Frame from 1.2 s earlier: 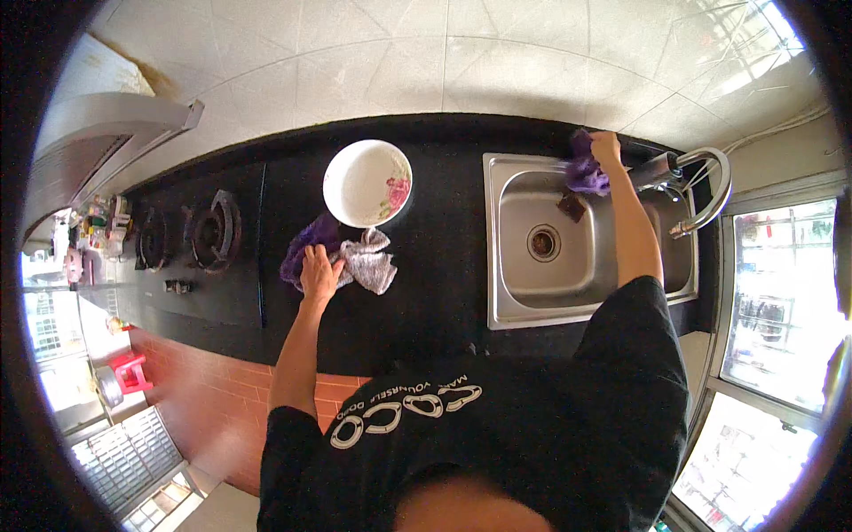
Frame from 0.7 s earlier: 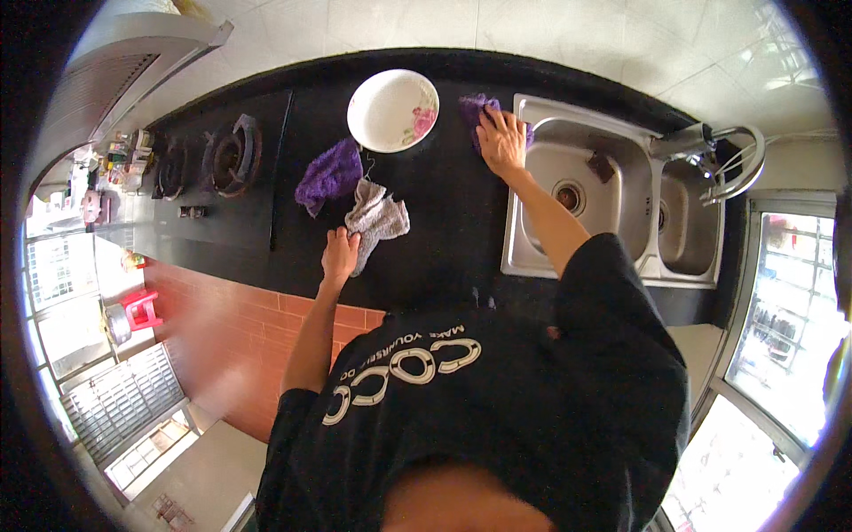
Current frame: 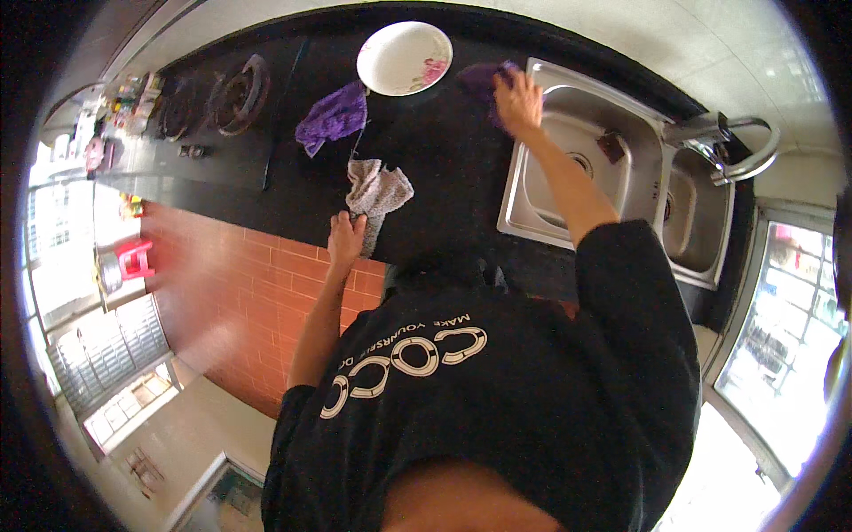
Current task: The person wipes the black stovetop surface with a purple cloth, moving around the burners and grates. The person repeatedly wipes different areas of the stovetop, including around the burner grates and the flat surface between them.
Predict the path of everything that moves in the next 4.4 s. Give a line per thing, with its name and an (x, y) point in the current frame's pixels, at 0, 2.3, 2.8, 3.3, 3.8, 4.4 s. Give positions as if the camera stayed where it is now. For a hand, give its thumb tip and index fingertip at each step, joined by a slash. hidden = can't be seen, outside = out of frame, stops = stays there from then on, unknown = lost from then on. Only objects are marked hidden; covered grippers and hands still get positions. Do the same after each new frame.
purple wiping cloth: (493, 88) (362, 186) (317, 211) (339, 224) (230, 197) (246, 204)
grey-white rag: (375, 193) (488, 155) stops
left hand: (364, 218)/(346, 215) (307, 296)/(310, 295) (291, 316)/(296, 316) (260, 287)/(265, 288) (220, 234)/(216, 226) (236, 216)/(235, 202)
right hand: (497, 90)/(497, 76) (342, 195)/(338, 162) (301, 222)/(298, 196) (327, 238)/(320, 210) (222, 217)/(213, 200) (267, 229)/(254, 210)

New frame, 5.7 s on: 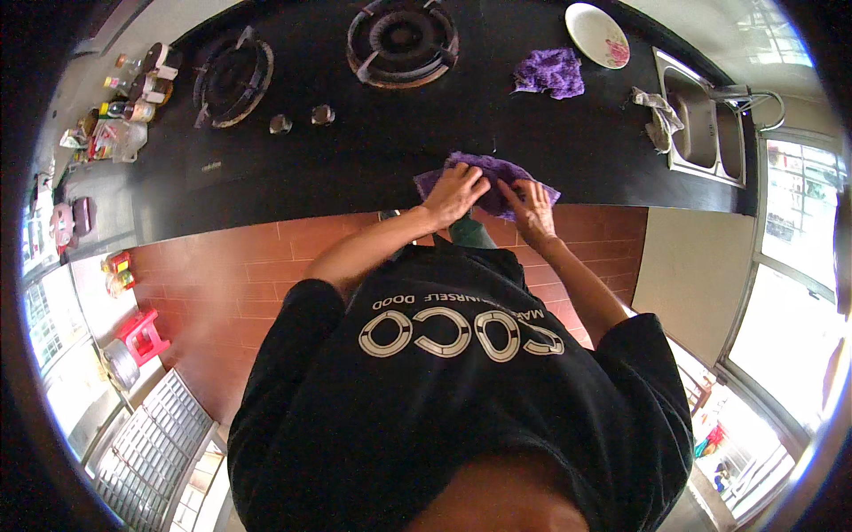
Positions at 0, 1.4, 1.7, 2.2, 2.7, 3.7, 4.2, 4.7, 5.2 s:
purple wiping cloth: (487, 184) (482, 141) (429, 117) (431, 114) (439, 117) (448, 104) (448, 107) (433, 152) (431, 122)
left hand: (472, 195)/(483, 182) (448, 146)/(459, 132) (415, 135)/(419, 115) (417, 129)/(423, 106) (425, 129)/(433, 104) (434, 118)/(442, 90) (436, 119)/(441, 96) (411, 163)/(421, 139) (417, 144)/(419, 119)
right hand: (513, 207)/(500, 180) (505, 151)/(485, 132) (453, 131)/(437, 111) (453, 122)/(441, 99) (457, 124)/(450, 106) (466, 108)/(458, 90) (465, 112)/(455, 94) (453, 158)/(440, 145) (458, 128)/(444, 109)

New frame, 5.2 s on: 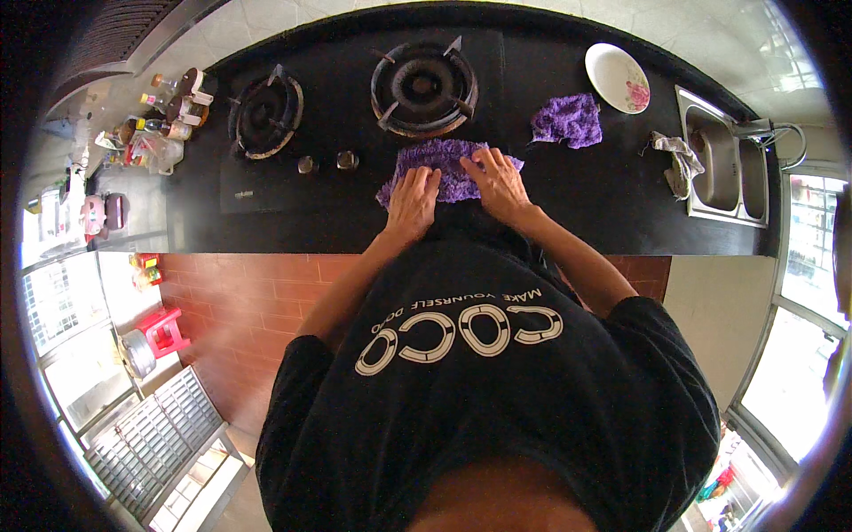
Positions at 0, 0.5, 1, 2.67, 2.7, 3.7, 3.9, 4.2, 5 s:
purple wiping cloth: (449, 172) (459, 158) (460, 161) (465, 152) (465, 153) (450, 162) (451, 174) (445, 164) (420, 160)
left hand: (435, 192)/(438, 169) (461, 166)/(462, 140) (459, 164)/(459, 137) (463, 156)/(462, 133) (463, 153)/(462, 131) (448, 165)/(446, 144) (448, 177)/(449, 154) (435, 170)/(431, 146) (409, 165)/(400, 133)
right hand: (474, 179)/(462, 160) (478, 159)/(471, 133) (471, 153)/(467, 134) (479, 148)/(472, 129) (478, 145)/(472, 127) (461, 155)/(455, 139) (466, 168)/(457, 149) (464, 163)/(448, 138) (428, 156)/(420, 135)

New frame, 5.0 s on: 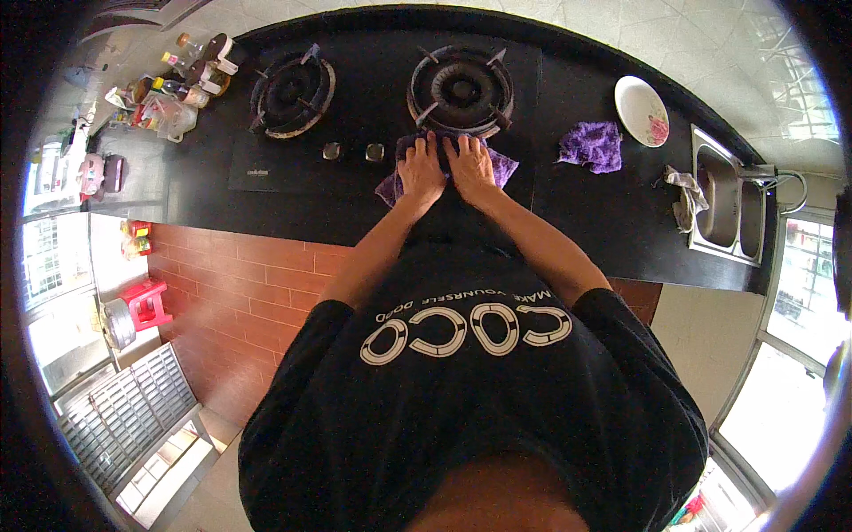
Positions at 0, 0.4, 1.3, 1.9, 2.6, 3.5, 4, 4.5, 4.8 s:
purple wiping cloth: (446, 164) (456, 168) (439, 161) (443, 162) (474, 169) (495, 216) (470, 165) (492, 170) (515, 152)
left hand: (434, 167)/(430, 134) (448, 172)/(451, 140) (432, 170)/(433, 144) (432, 176)/(437, 145) (468, 182)/(471, 148) (484, 220)/(489, 210) (470, 181)/(467, 160) (500, 179)/(501, 154) (515, 177)/(514, 152)
right hand: (455, 160)/(449, 139) (475, 177)/(465, 145) (457, 164)/(450, 144) (458, 171)/(451, 143) (490, 185)/(483, 147) (524, 216)/(507, 202) (476, 177)/(478, 152) (521, 150)/(527, 143) (521, 140)/(522, 126)

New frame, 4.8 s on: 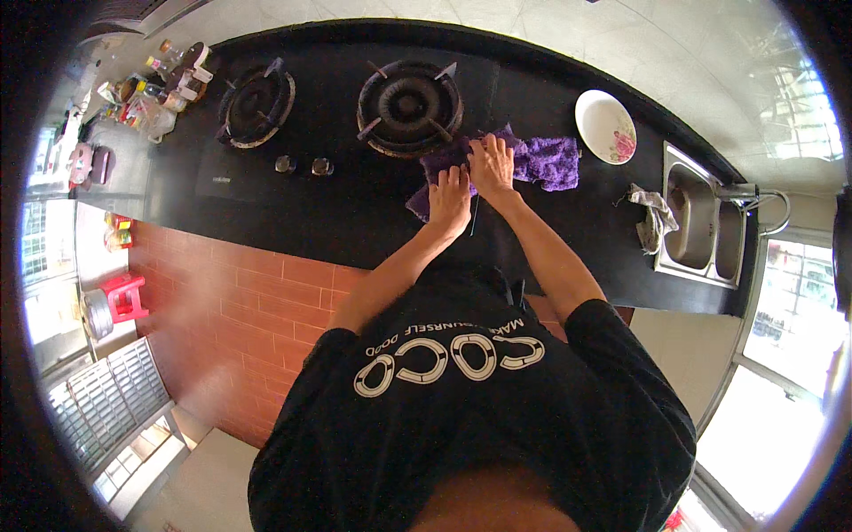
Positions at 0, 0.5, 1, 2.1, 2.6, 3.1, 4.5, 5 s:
purple wiping cloth: (463, 168) (464, 170) (473, 162) (492, 179) (514, 169) (496, 170) (497, 189) (495, 182)
left hand: (462, 194)/(462, 168) (458, 202)/(459, 173) (472, 198)/(461, 189) (480, 203)/(478, 186) (466, 188)/(454, 182) (455, 191)/(454, 165) (461, 235)/(469, 210) (474, 238)/(463, 198)
right hand: (471, 156)/(473, 142) (502, 143)/(508, 135) (513, 122)/(515, 117) (527, 173)/(527, 171) (501, 142)/(502, 128) (467, 158)/(467, 136) (473, 176)/(471, 164) (452, 170)/(464, 143)

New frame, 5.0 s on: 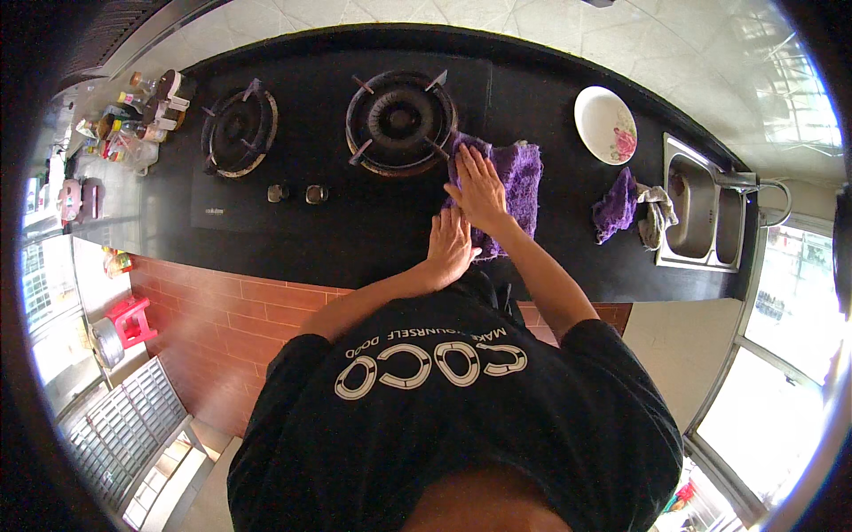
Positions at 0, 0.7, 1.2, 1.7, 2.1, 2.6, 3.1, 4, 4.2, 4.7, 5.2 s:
purple wiping cloth: (495, 193) (492, 190) (494, 180) (503, 174) (498, 191) (505, 172) (506, 177) (506, 170) (503, 158) (496, 186) (496, 184)
left hand: (477, 250)/(463, 211) (471, 239)/(458, 199) (485, 229)/(466, 187) (497, 214)/(475, 171) (490, 242)/(471, 194) (499, 213)/(476, 166) (503, 217)/(477, 168) (507, 212)/(479, 165) (495, 209)/(470, 164) (338, 239)/(335, 254) (363, 228)/(361, 241)
right hand: (450, 184)/(460, 154) (462, 187)/(458, 160) (466, 162)/(462, 134) (469, 139)/(462, 118) (474, 168)/(466, 154) (466, 128)/(467, 126) (470, 123)/(468, 123) (469, 118)/(466, 110) (466, 104)/(465, 98) (472, 138)/(468, 125) (476, 146)/(470, 136)

